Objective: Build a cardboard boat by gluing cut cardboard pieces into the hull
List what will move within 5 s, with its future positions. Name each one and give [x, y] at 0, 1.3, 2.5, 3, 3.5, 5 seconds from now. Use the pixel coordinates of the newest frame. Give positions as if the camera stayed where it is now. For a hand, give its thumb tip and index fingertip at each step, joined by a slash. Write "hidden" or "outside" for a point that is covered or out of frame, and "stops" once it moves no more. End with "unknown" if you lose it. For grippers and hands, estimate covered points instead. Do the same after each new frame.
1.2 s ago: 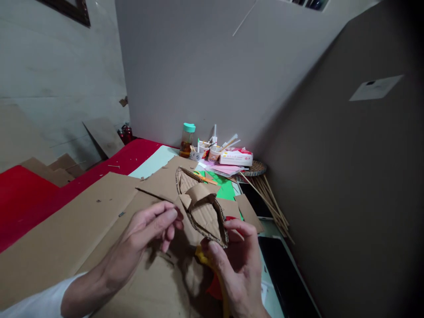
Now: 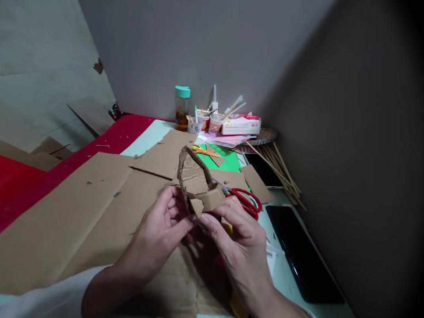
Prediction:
cardboard boat with arched canopy: [199, 188] [200, 214] [192, 229] [191, 231] [193, 227] [154, 232]
left hand: [206, 220]/[192, 199] [182, 206]/[192, 201] [174, 216]/[194, 215] [174, 218]/[192, 215] [178, 214]/[194, 214] [140, 183]/[139, 198]
right hand: [203, 212]/[203, 230] [249, 189]/[248, 183] [213, 219]/[201, 213] [213, 225]/[191, 220] [213, 220]/[201, 210] [174, 200]/[171, 205]

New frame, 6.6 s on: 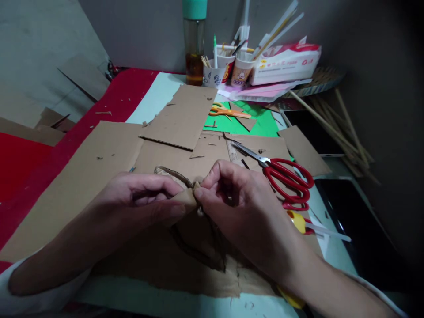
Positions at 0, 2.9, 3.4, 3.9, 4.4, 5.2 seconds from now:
cardboard boat with arched canopy: [192, 216] [190, 206] [122, 268] [126, 298] [136, 260] [189, 171]
left hand: [188, 204]/[183, 205] [172, 187]/[168, 175] unknown
right hand: [203, 193]/[205, 202] [223, 154]/[231, 191] [219, 165]/[226, 198] [210, 200]/[199, 174] [192, 237]/[186, 235] [213, 185]/[208, 183]

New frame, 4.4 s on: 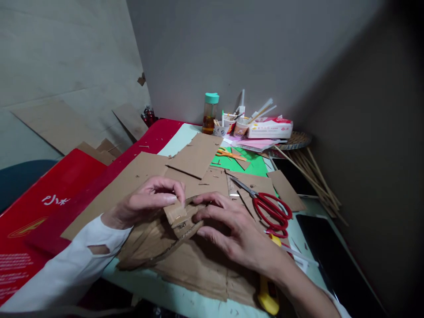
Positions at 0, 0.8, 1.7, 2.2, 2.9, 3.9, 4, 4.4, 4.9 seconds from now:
cardboard boat with arched canopy: [169, 231] [201, 189] [205, 200] [207, 204] [203, 195] [202, 200] [202, 200] [192, 200] [187, 206]
left hand: [178, 201]/[180, 211] [188, 182]/[191, 171] [199, 199]/[205, 189] [198, 201]/[206, 196] [196, 197]/[199, 194] unknown
right hand: [198, 230]/[195, 227] [214, 201]/[211, 199] [215, 199]/[215, 191] [216, 209]/[209, 200] [217, 206]/[215, 198] [309, 172]/[295, 174] [305, 172]/[293, 174] [291, 177]/[280, 179] [251, 176]/[251, 178]

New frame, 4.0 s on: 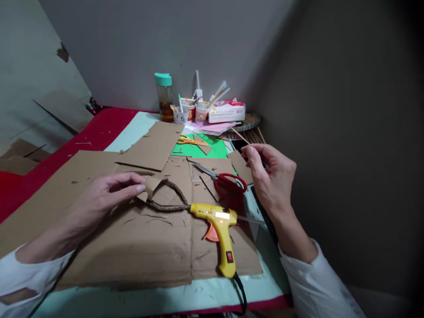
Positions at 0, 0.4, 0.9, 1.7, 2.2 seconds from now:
cardboard boat with arched canopy: [159, 194] [146, 197] [142, 204] stops
narrow pointed cardboard scrap: hidden hidden hidden [186, 155] [166, 216]
left hand: [147, 188]/[144, 189] [137, 180]/[137, 184] [129, 170]/[132, 173] [110, 174]/[107, 190] [150, 195]/[142, 211]
right hand: [248, 148]/[240, 152] [239, 155]/[233, 158] [210, 160]/[210, 162] [177, 143]/[181, 148] [167, 194]/[180, 198]

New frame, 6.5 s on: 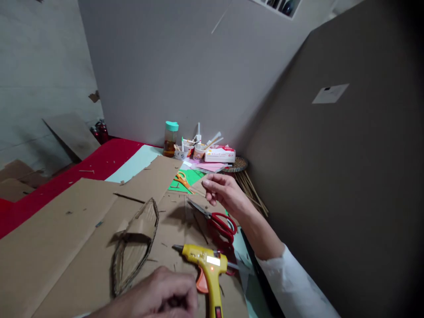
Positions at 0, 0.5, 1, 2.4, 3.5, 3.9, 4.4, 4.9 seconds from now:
red-handled scissors: [213, 218] [213, 218] [209, 221] [207, 276] [206, 279] [209, 283] stops
triangular cardboard piece: [198, 192] [193, 276] [184, 247] [177, 232] [177, 233] [182, 242] [187, 244] [190, 246]
left hand: [201, 317]/outside [193, 283]/[180, 316] [183, 252]/[179, 286] [181, 244]/[187, 255] [183, 241]/[181, 262] [187, 249]/[181, 275] [198, 256]/[186, 280] [199, 255]/[183, 277]
right hand: [197, 180]/[200, 186] [208, 253]/[213, 281] [215, 227]/[214, 223] [188, 305]/[190, 269] [184, 288]/[194, 283] [189, 281]/[203, 297] [183, 282]/[200, 293] [179, 287]/[189, 277]

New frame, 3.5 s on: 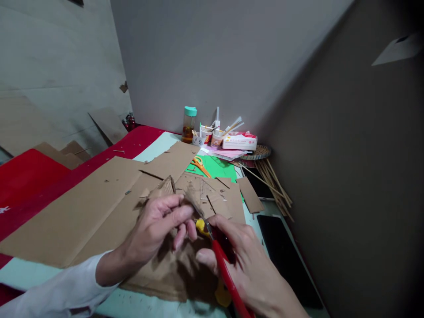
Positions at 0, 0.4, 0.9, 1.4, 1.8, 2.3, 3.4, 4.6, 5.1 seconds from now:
red-handled scissors: [216, 246] [219, 250] [221, 250] [219, 248] [223, 244] [239, 232] [227, 252] [221, 246] [220, 246]
triangular cardboard piece: [190, 200] [195, 208] [199, 211] [202, 213] [200, 215] [190, 207] stops
left hand: [196, 207]/[193, 225] [199, 214]/[193, 236] [209, 221]/[197, 241] [211, 221]/[194, 239] [208, 216]/[198, 226] [202, 213]/[199, 206] [202, 216]/[195, 223] [202, 211]/[201, 232] [202, 212]/[196, 234]
right hand: [195, 248]/[205, 248] [200, 244]/[213, 261] [194, 242]/[210, 257] [191, 245]/[201, 243] [200, 232]/[219, 248] [212, 236]/[233, 236] [195, 258]/[212, 248] [191, 241]/[205, 251] [191, 244]/[206, 249]

